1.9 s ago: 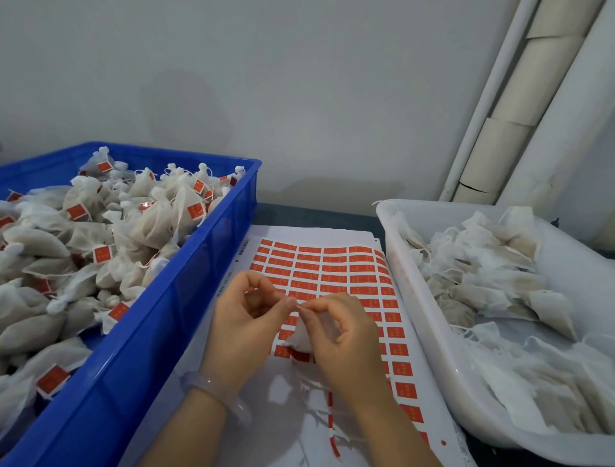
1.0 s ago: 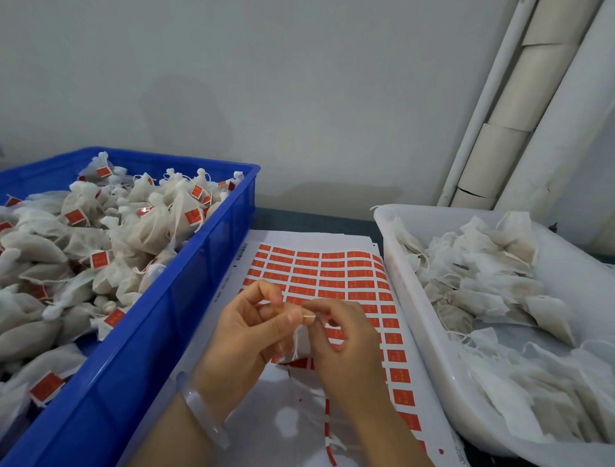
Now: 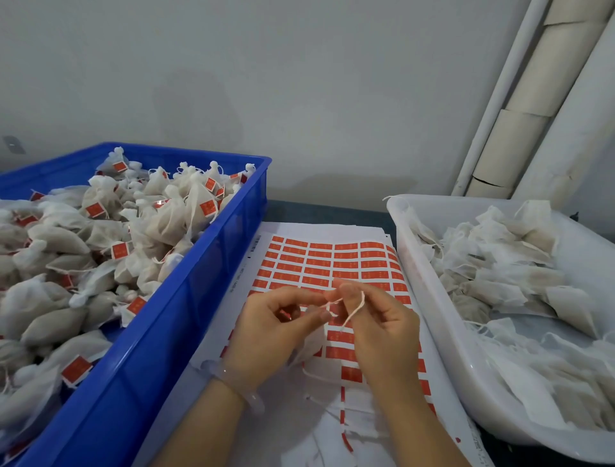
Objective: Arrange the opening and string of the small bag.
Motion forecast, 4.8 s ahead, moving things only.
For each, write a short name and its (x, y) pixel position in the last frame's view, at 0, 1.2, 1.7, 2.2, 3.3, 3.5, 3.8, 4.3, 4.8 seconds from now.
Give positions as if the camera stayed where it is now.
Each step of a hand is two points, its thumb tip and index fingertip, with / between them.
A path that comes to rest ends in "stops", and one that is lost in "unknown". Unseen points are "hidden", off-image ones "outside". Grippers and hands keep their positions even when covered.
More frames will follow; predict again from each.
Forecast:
small white drawstring bag: (309, 342) (306, 324) (322, 332) (312, 333) (314, 347) (322, 364) (326, 359) (314, 348) (312, 345)
left hand: (329, 314)/(330, 297) (310, 300)/(315, 297) (313, 305)/(304, 304) (311, 294)/(323, 297) (315, 305)/(327, 313) (334, 313)/(337, 330) (327, 313)/(335, 322) (307, 298)/(318, 297) (307, 295)/(313, 304)
right hand: (349, 287)/(337, 284) (330, 293)/(328, 295) (323, 302)/(321, 302) (311, 305)/(308, 306) (318, 302)/(317, 300) (333, 296)/(327, 298) (334, 297)/(319, 297) (316, 299)/(312, 292) (309, 305)/(308, 307)

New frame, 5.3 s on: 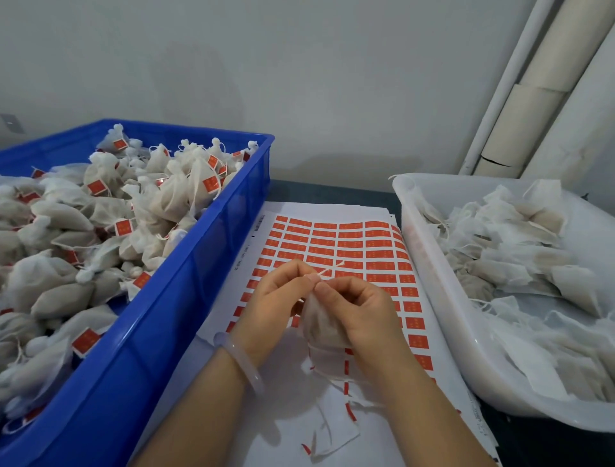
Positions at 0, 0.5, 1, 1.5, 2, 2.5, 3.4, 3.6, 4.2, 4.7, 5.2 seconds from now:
small white drawstring bag: (322, 323) (318, 318) (316, 317) (318, 311) (315, 320) (316, 318) (329, 324) (330, 329) (330, 335) (332, 331) (340, 336)
left hand: (315, 271)/(321, 279) (315, 271)/(322, 275) (318, 272)/(321, 263) (313, 272)/(322, 282) (313, 278)/(326, 285) (314, 278)/(322, 284) (327, 287)/(328, 292) (333, 297)/(337, 292) (333, 316)/(336, 311) (330, 318)/(332, 305) (335, 309)/(337, 300)
right hand: (321, 283)/(314, 284) (314, 281)/(318, 285) (317, 287)/(317, 288) (321, 279)/(321, 283) (311, 286)/(315, 266) (318, 288)/(318, 289) (331, 279)/(328, 281) (331, 279)/(328, 280) (320, 282)/(321, 294) (329, 279)/(328, 290) (332, 278)/(327, 288)

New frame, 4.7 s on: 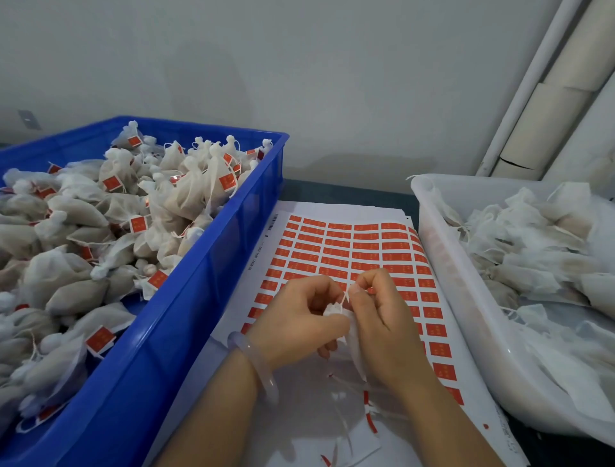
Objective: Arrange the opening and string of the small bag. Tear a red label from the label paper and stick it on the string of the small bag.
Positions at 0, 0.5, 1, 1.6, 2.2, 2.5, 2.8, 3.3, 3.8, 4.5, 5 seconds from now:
small white drawstring bag: (352, 337) (360, 342) (343, 335) (326, 318) (326, 318) (321, 314) (313, 306) (277, 305) (276, 304) (287, 338) (288, 338)
label sheet trim strips: (365, 388) (365, 388) (365, 388) (365, 388) (365, 388) (365, 388) (365, 388) (365, 388) (372, 366) (402, 352) (401, 353)
left hand: (349, 323)/(351, 310) (354, 314)/(357, 305) (359, 281)/(352, 295) (325, 269)/(334, 280) (336, 289)/(341, 303) (333, 289)/(341, 301) (324, 276)/(331, 293) (265, 250)/(272, 255) (293, 258)/(292, 267) (306, 286)/(296, 290) (306, 287)/(296, 291)
right hand: (348, 283)/(348, 293) (352, 281)/(346, 292) (361, 282)/(351, 282) (353, 284)/(348, 285) (375, 270)/(371, 274) (377, 266)/(370, 268) (376, 262)/(366, 266) (297, 351)/(316, 312) (340, 296)/(350, 287) (402, 280)/(393, 286) (393, 285)/(406, 283)

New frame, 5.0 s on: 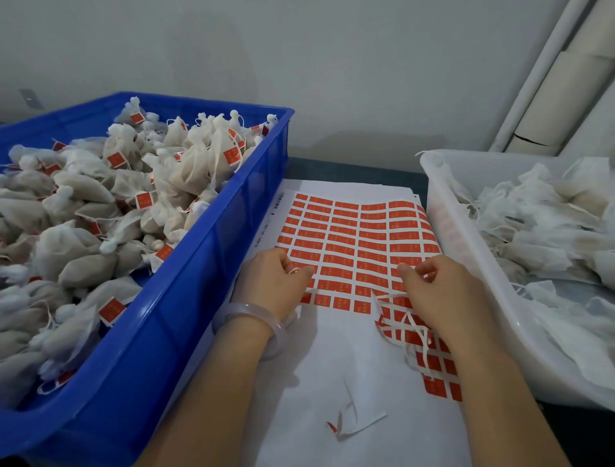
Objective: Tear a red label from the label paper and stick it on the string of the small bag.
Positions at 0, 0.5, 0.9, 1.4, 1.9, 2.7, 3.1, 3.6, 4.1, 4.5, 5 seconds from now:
small white drawstring bag: (294, 312) hidden hidden hidden hidden hidden hidden hidden (300, 299) (327, 301) (333, 310)
red label: (352, 305) (352, 305) (352, 305) (352, 305) (352, 305) (352, 305) (341, 309) (341, 308) (396, 259) (406, 239) (369, 250)
label sheet trim strips: (406, 327) (388, 365) (388, 365) (388, 365) (388, 365) (388, 365) (388, 365) (388, 365) (395, 331) (395, 331) (381, 358)
left hand: (312, 263)/(302, 267) (311, 261)/(300, 271) (313, 262)/(303, 268) (313, 263)/(302, 267) (312, 262)/(303, 262) (311, 261)/(303, 267) (311, 260)/(302, 268) (313, 258)/(304, 267) (316, 227)/(318, 233) (328, 239)/(329, 235) (347, 249)/(357, 227)
right hand: (400, 261)/(412, 259) (327, 272)/(323, 267) (339, 300)/(344, 288) (334, 309)/(327, 297) (333, 310)/(329, 294) (334, 295)/(326, 289) (340, 302)/(324, 290) (332, 300)/(324, 289) (389, 244)/(381, 251) (405, 230)/(404, 227) (380, 251)/(365, 241)

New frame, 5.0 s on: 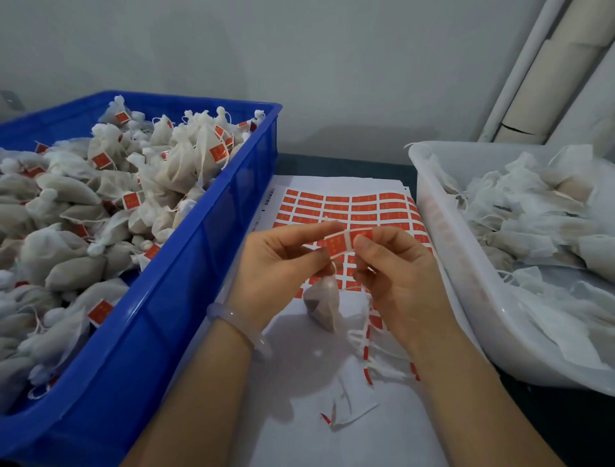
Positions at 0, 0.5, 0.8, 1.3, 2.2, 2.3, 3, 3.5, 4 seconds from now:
left hand: (336, 243)/(344, 221) (347, 258)/(357, 226) (349, 263)/(360, 226) (353, 261)/(360, 218) (339, 234)/(309, 228) (340, 236)/(329, 229) (333, 236)/(338, 220) stops
right hand: (367, 243)/(353, 234) (348, 255)/(337, 250) (339, 249)/(341, 250) (343, 245)/(350, 246) (349, 245)/(342, 231) (348, 247)/(350, 221) (352, 239)/(349, 220) (353, 236)/(358, 227) (350, 234)/(360, 221)

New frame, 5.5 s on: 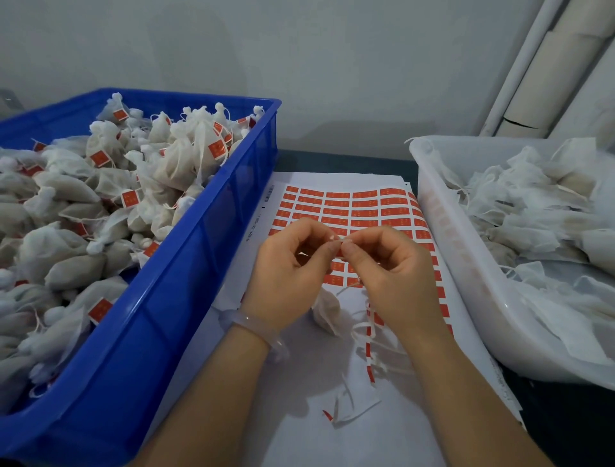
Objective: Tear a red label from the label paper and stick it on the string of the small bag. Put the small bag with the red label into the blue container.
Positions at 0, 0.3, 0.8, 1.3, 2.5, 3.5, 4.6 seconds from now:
small white drawstring bag: (327, 310) (327, 312) (327, 311) (327, 314) (342, 270) (236, 138) (236, 138)
red label: (341, 240) (340, 243) (334, 243) (341, 248) (303, 229) hidden hidden
left hand: (340, 241)/(345, 240) (341, 241)/(345, 240) (333, 233)/(338, 232) (341, 244)/(342, 242) (293, 214)/(304, 220) (288, 218)/(296, 222) (336, 280)/(340, 263)
right hand: (341, 241)/(342, 238) (341, 242)/(345, 240) (345, 248)/(341, 232) (345, 241)/(345, 241) (325, 248)/(332, 237) (260, 133)/(259, 118) (490, 278)/(480, 272)

